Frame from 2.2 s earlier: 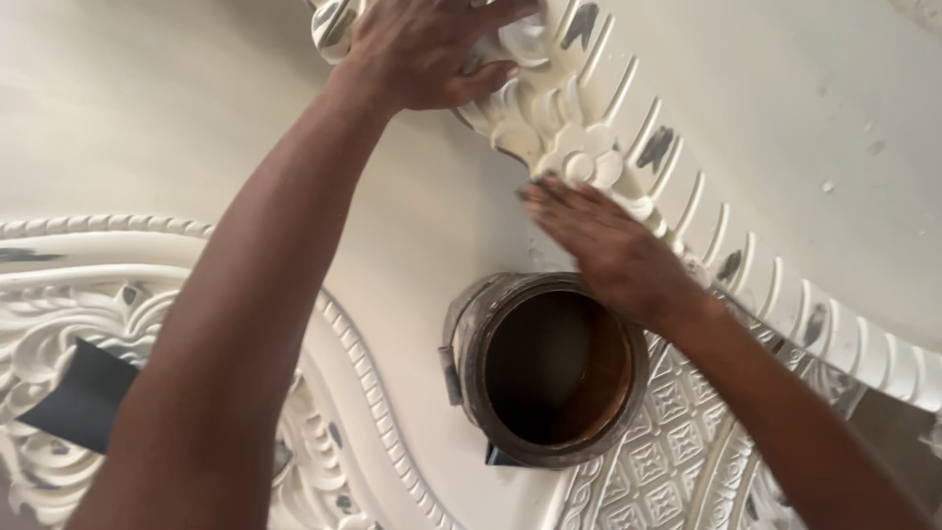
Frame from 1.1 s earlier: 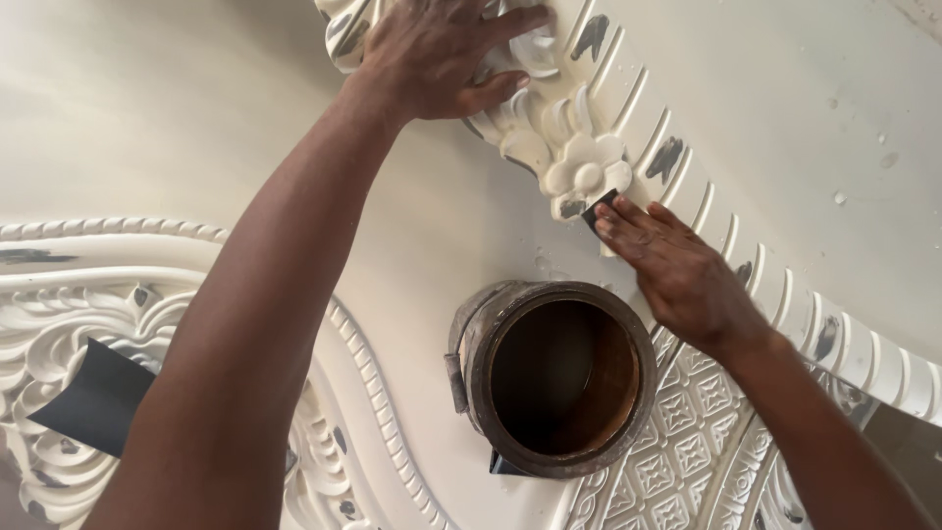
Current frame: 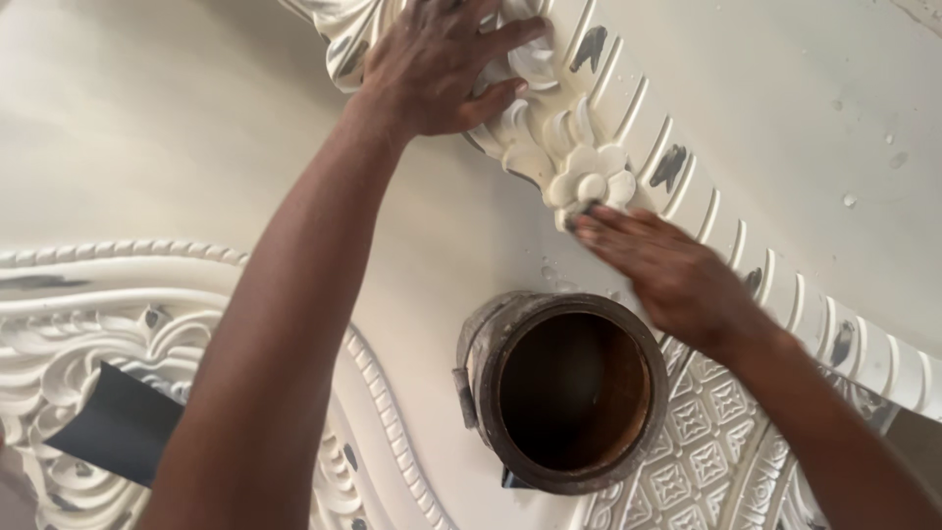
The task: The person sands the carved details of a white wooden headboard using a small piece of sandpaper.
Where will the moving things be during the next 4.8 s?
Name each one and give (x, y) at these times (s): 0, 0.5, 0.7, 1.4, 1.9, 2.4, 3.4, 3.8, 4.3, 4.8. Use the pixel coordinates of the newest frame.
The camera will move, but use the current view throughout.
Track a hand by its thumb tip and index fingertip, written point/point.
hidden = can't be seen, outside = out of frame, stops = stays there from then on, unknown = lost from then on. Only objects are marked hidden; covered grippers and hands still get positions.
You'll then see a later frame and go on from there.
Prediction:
small black sandpaper piece: (584, 213) (595, 204) (539, 203) (577, 199) (549, 210) (584, 204) (577, 217) (592, 212) (563, 217) (547, 244)
right hand: (631, 259)/(580, 230) (622, 248)/(575, 219) (596, 256)/(541, 226) (613, 257)/(563, 222) (600, 268)/(548, 234) (616, 268)/(576, 216) (613, 265)/(564, 229) (625, 260)/(574, 232) (597, 274)/(551, 240) (611, 288)/(559, 243)

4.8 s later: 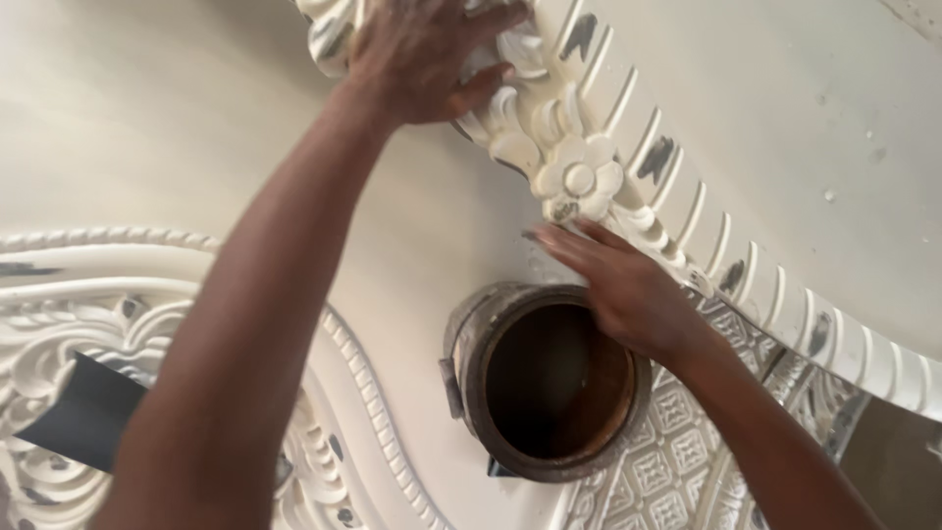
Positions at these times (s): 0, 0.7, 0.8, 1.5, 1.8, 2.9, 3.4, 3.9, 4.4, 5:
small black sandpaper piece: (536, 234) (574, 149) (607, 137) (608, 166) (599, 171) (600, 157) (592, 205) (586, 151) (597, 143) (571, 129)
right hand: (599, 279)/(548, 233) (587, 202)/(560, 159) (619, 194)/(591, 142) (612, 200)/(597, 168) (594, 188)/(583, 162) (596, 173)/(589, 154) (599, 213)/(582, 197) (561, 206)/(554, 164) (600, 191)/(571, 160) (591, 199)/(593, 152)

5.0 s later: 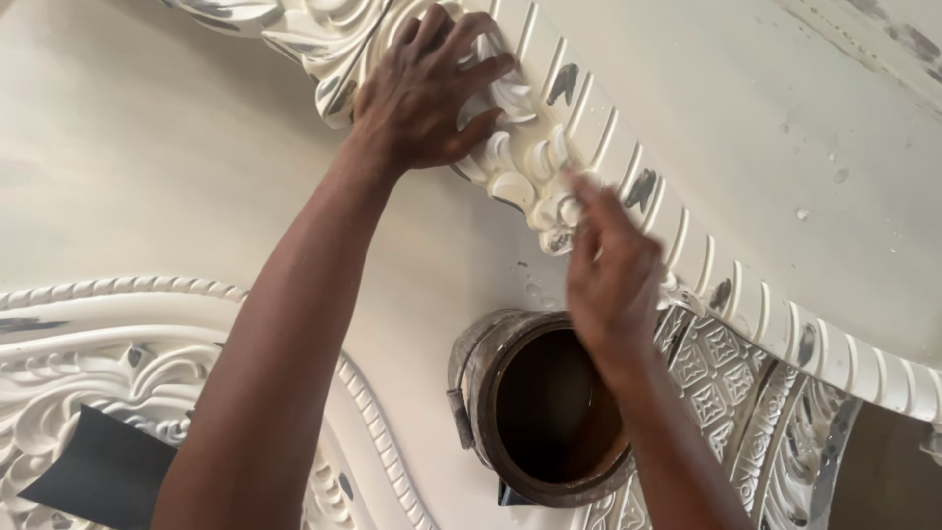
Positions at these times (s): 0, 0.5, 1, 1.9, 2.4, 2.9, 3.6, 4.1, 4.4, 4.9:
small black sandpaper piece: (561, 162) (540, 152) (560, 171) (558, 311) (557, 400) (552, 174) (562, 178) (518, 182) (513, 184) (511, 176)
right hand: (585, 226)/(584, 183) (547, 175)/(551, 130) (569, 211)/(558, 159) (540, 414)/(535, 413) (574, 395)/(542, 370) (534, 208)/(535, 165) (552, 208)/(547, 174) (539, 224)/(508, 201) stops

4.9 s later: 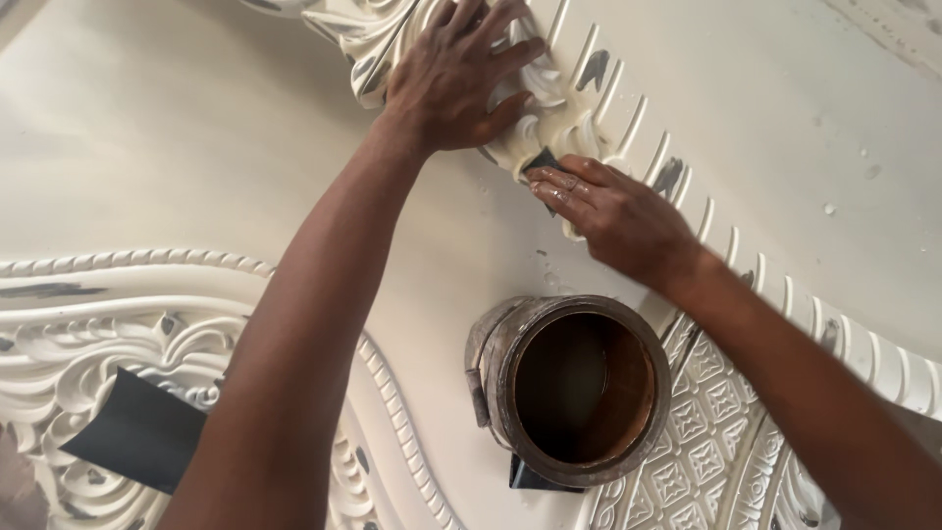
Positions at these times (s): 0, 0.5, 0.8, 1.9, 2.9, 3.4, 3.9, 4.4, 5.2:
small black sandpaper piece: (542, 165) (555, 136) (555, 144) (528, 161) (497, 135) (493, 119) (498, 134) (489, 145) (563, 243)
left hand: (521, 101)/(535, 51) (534, 50)/(538, 23) outside outside outside outside outside outside outside
right hand: (572, 218)/(532, 189) (559, 174)/(537, 145) (556, 183)/(535, 147) (531, 190)/(513, 141) (503, 170)/(504, 105) (499, 150)/(495, 86) (518, 156)/(499, 94) (508, 180)/(497, 104) (483, 150)/(477, 86)

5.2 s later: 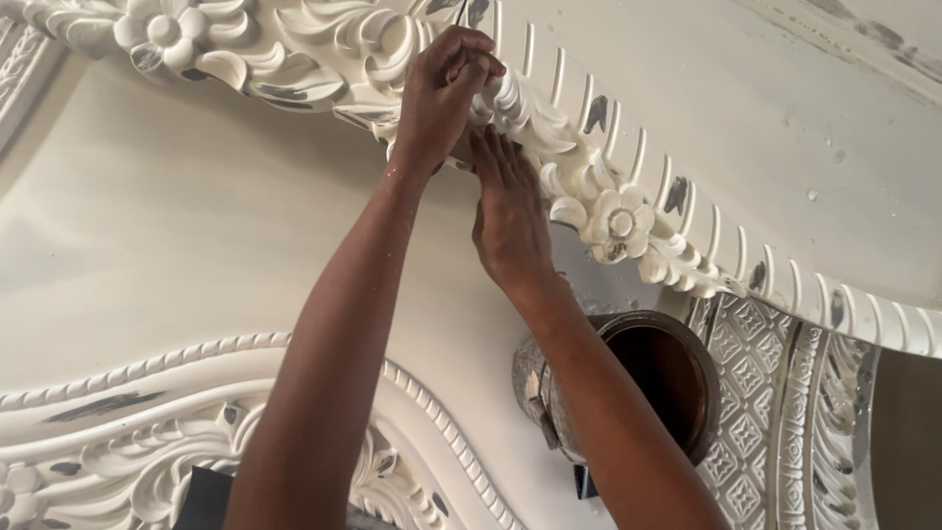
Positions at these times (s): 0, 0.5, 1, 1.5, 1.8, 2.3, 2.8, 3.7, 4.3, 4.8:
small black sandpaper piece: (591, 265) (648, 316) (626, 229) (605, 149) (558, 110) (559, 110) (541, 98) (514, 64) (541, 130) (525, 136)
left hand: (480, 60)/(491, 47) (482, 72)/(491, 58) (484, 71)/(490, 61) (467, 96)/(473, 87) (460, 84)/(466, 65) (446, 67)/(453, 44) (447, 72)/(453, 51) (447, 68)/(452, 44) (440, 66)/(449, 42) (440, 55)/(446, 42)
right hand: (499, 195)/(484, 140) (677, 316)/(644, 291) (559, 366)/(546, 351) (615, 165)/(612, 158) (558, 147)/(542, 122) (573, 141)/(546, 103) (556, 130)/(525, 91) (539, 85)/(501, 63) (543, 161)/(531, 128) (548, 153)/(529, 113)

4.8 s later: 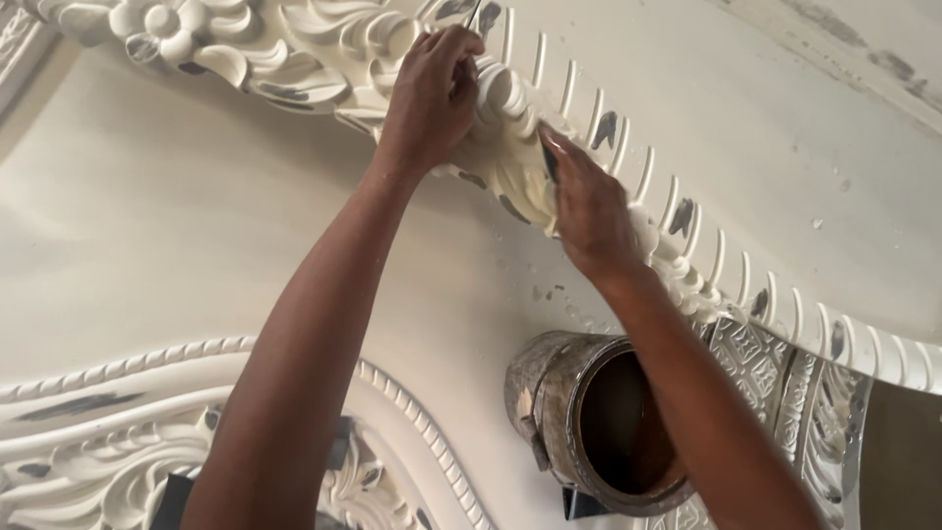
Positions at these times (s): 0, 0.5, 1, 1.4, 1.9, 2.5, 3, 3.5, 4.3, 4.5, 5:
small black sandpaper piece: (549, 152) (557, 160) (551, 140) (535, 118) (534, 118) (548, 102) (511, 97) (522, 94) (545, 129) (576, 160) (597, 166)
right hand: (572, 170)/(554, 128) (547, 187)/(555, 144) (560, 170)/(542, 154) (556, 130)/(526, 120) (551, 122)/(527, 124) (557, 134)/(534, 132) (534, 113)/(507, 95) (542, 108)/(521, 103) (559, 144)/(533, 123) (598, 180)/(576, 161) (624, 165)/(578, 163)

